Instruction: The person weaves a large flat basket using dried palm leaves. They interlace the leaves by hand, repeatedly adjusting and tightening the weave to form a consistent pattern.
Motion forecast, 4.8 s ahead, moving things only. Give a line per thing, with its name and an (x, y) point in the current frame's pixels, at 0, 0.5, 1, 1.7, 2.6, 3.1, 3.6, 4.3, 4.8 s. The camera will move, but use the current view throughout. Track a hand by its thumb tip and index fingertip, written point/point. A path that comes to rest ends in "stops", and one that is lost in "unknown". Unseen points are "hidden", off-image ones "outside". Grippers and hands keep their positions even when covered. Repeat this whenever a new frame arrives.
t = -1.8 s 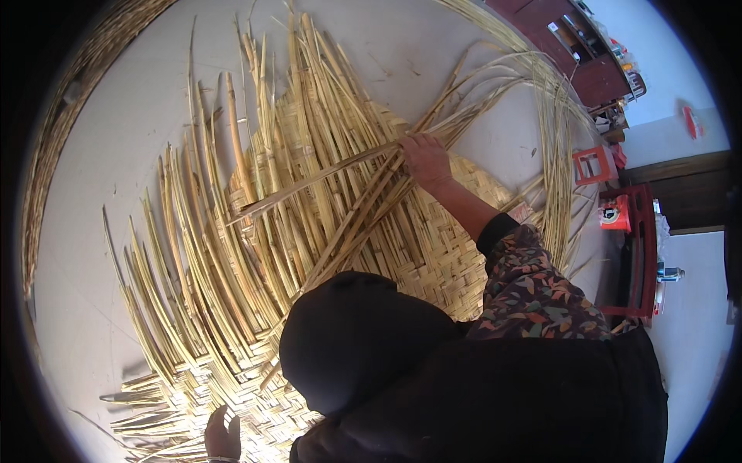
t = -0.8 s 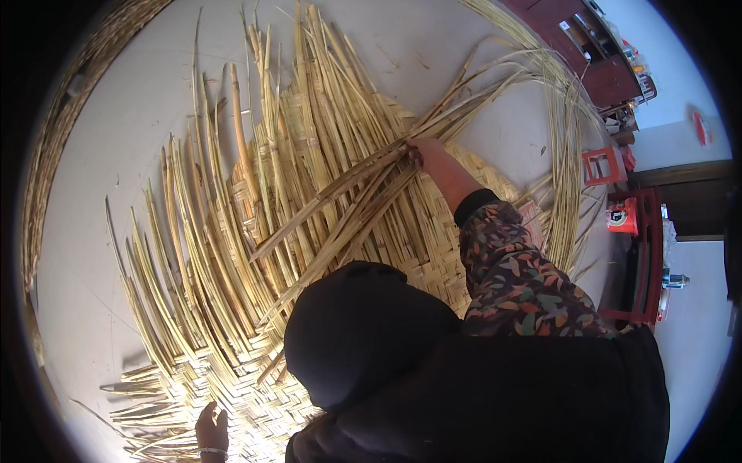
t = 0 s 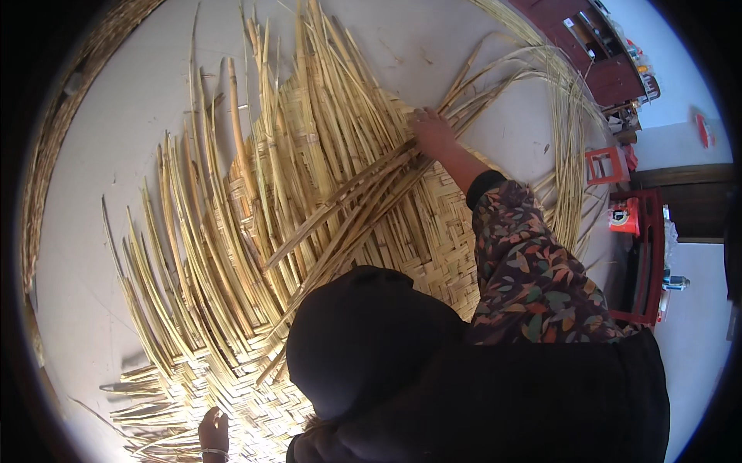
long dried palm leaf strip: hidden (442, 115) (439, 121) (443, 89) (289, 144) (225, 132) hidden outside outside
bunch of loose dried palm leaves: (397, 174) (403, 184) (402, 190) (411, 178) (411, 178) (411, 178) (411, 178) hidden hidden
left hand: (224, 416)/(215, 409) (222, 413)/(216, 408) (222, 419)/(216, 413) (216, 415)/(209, 410) (184, 272)/(160, 240) (160, 267)/(156, 251) (171, 399)/(120, 388) outside outside
right hand: (421, 136)/(415, 123) (430, 143)/(432, 136) (419, 135)/(434, 132) (429, 100)/(424, 103) (194, 273)/(195, 270) (196, 312)/(205, 321) (63, 122)/(63, 122) outside outside

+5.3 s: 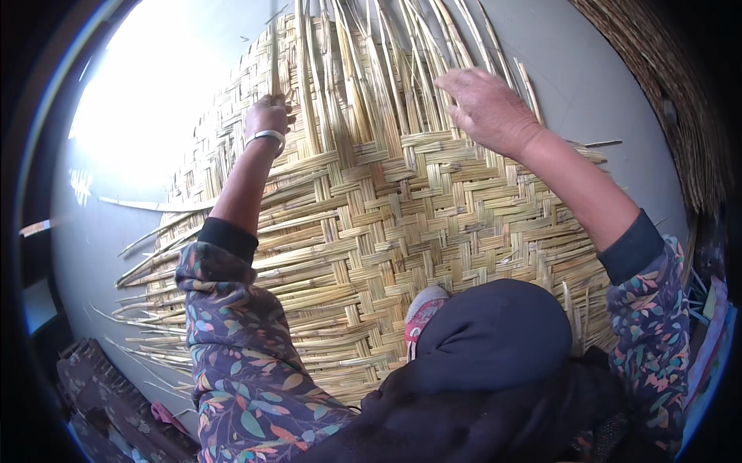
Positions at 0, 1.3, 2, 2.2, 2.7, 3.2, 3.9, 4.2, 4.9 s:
long dried palm leaf strip: (257, 194) (289, 155) (290, 161) (293, 156) (336, 88) (369, 116) (347, 127) (341, 137) (391, 122)
left hand: (282, 97)/(285, 97) (305, 89)/(317, 92) (309, 85)/(326, 90) (316, 87)/(326, 84) (331, 107)/(337, 111) (283, 140)/(284, 143) (289, 141)/(289, 144) (293, 150)/(290, 151) (407, 131)/(395, 120)
right hand: (455, 101)/(438, 76) (346, 87)/(348, 82) (344, 90)/(356, 79) (340, 87)/(348, 80) (385, 48)/(382, 44) (400, 108)/(397, 102) (405, 115)/(403, 107) (410, 122)/(405, 114) (488, 108)/(482, 118)

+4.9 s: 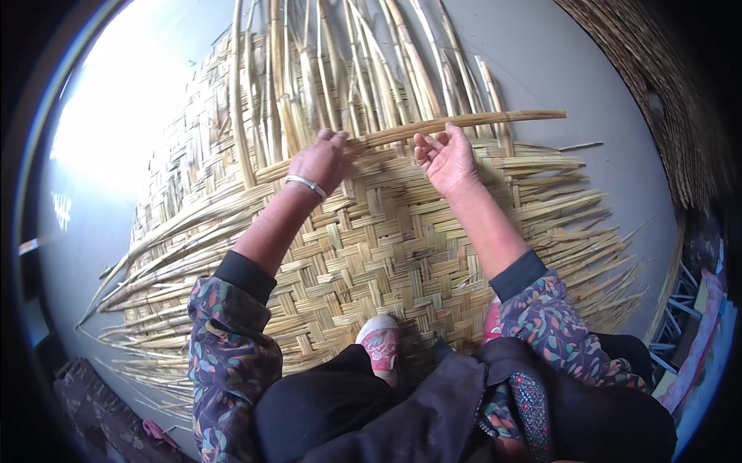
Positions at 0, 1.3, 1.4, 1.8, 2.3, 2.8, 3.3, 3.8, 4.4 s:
long dried palm leaf strip: (336, 148) (309, 162) (309, 163) (310, 162) (332, 154) (342, 150) (359, 151) (349, 153) (343, 154)
left hand: (353, 157)/(342, 144) (328, 137)/(324, 142) (329, 138)/(325, 143) (340, 140)/(332, 146) (338, 143)/(334, 142) (370, 142)/(373, 131) (426, 133)/(408, 131) (406, 120)/(397, 122) (414, 128)/(409, 125)
right hand: (446, 123)/(439, 134) (365, 67)/(368, 64) (370, 61)/(370, 58) (383, 54)/(380, 48) (447, 122)/(447, 116) (455, 128)/(453, 122) (457, 85)/(459, 98) (407, 87)/(416, 77) (429, 74)/(424, 73)

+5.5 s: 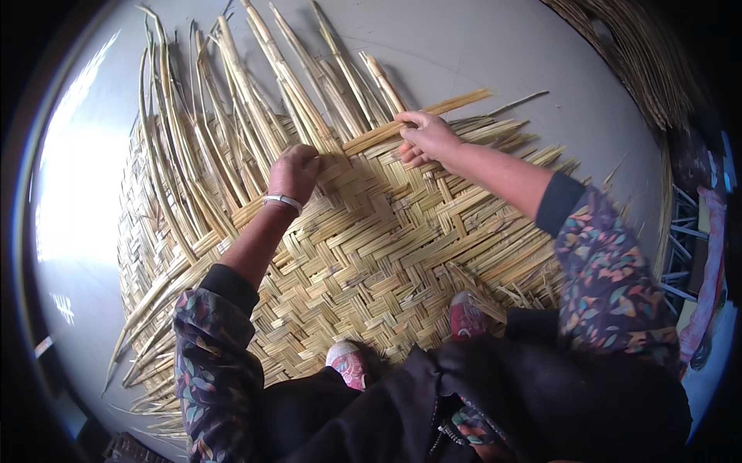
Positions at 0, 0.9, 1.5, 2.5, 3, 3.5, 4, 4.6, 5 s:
long dried palm leaf strip: (257, 210) (258, 204) (245, 218) (246, 217) (247, 216) (243, 214) (247, 218) (247, 220) (242, 213)
left hand: (318, 159)/(319, 152) (356, 123)/(339, 138) (346, 124)/(333, 134) (343, 124)/(333, 134) (339, 123)/(333, 135) (354, 131)/(346, 139) (343, 149)/(337, 137) (363, 169)/(347, 147) (367, 179)/(361, 153)
right hand: (404, 132)/(398, 122) (380, 93)/(371, 93) (368, 82)/(361, 81) (363, 87)/(363, 91) (356, 95)/(352, 93) (391, 81)/(383, 80) (427, 113)/(418, 109) (400, 122)/(411, 115) (376, 136)/(372, 123)

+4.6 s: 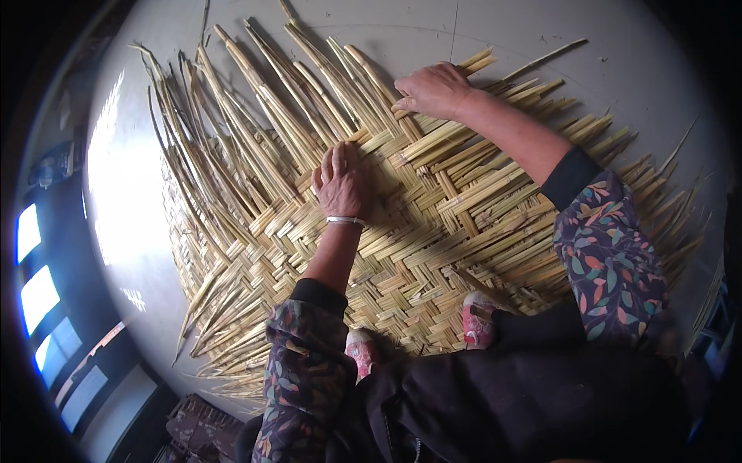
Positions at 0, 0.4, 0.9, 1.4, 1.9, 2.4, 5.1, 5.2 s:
long dried palm leaf strip: (278, 216) (273, 211) (273, 206) (273, 206) (275, 220) (286, 210) (216, 265) (216, 265)
shorter tapered palm leaf strip: hidden hidden hidden hidden hidden hidden (137, 260) (196, 236)
left hand: (367, 165)/(348, 145) (372, 176)/(362, 148) (196, 266)/(189, 251) (224, 311)/(221, 308) (203, 302)/(206, 304) (190, 305)/(196, 308) (150, 287)/(179, 271) (190, 270)/(203, 267)
right hand: (397, 109)/(412, 97) (371, 131)/(366, 116) (354, 181)/(344, 153) (378, 176)/(362, 148) (332, 215)/(306, 195) (354, 218)/(321, 184) (197, 308)/(197, 299) (213, 310)/(226, 298)

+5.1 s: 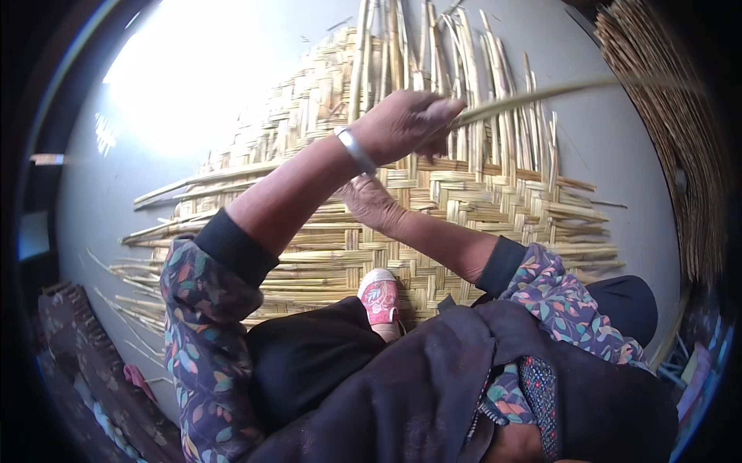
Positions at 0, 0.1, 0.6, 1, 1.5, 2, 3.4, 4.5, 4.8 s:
shorter tapered palm leaf strip: (527, 98) (529, 142) (383, 126) (398, 94) (402, 78) (421, 81) (370, 111) (326, 164) (332, 154)
left hand: (461, 104)/(455, 129) (427, 137)/(416, 147) (287, 123)/(285, 124) (322, 118)/(307, 107) (366, 137)/(355, 143) (343, 105)/(357, 115) (361, 101)/(365, 95) (340, 152)/(334, 152) (337, 145)/(330, 148)
right hand: (329, 174)/(319, 166) (344, 193)/(343, 195) (473, 160)/(475, 158) (447, 138)/(444, 145) (404, 110)/(400, 115) (410, 125)/(408, 128) (405, 136)/(399, 131) (423, 153)/(431, 153) (422, 151)/(433, 152)

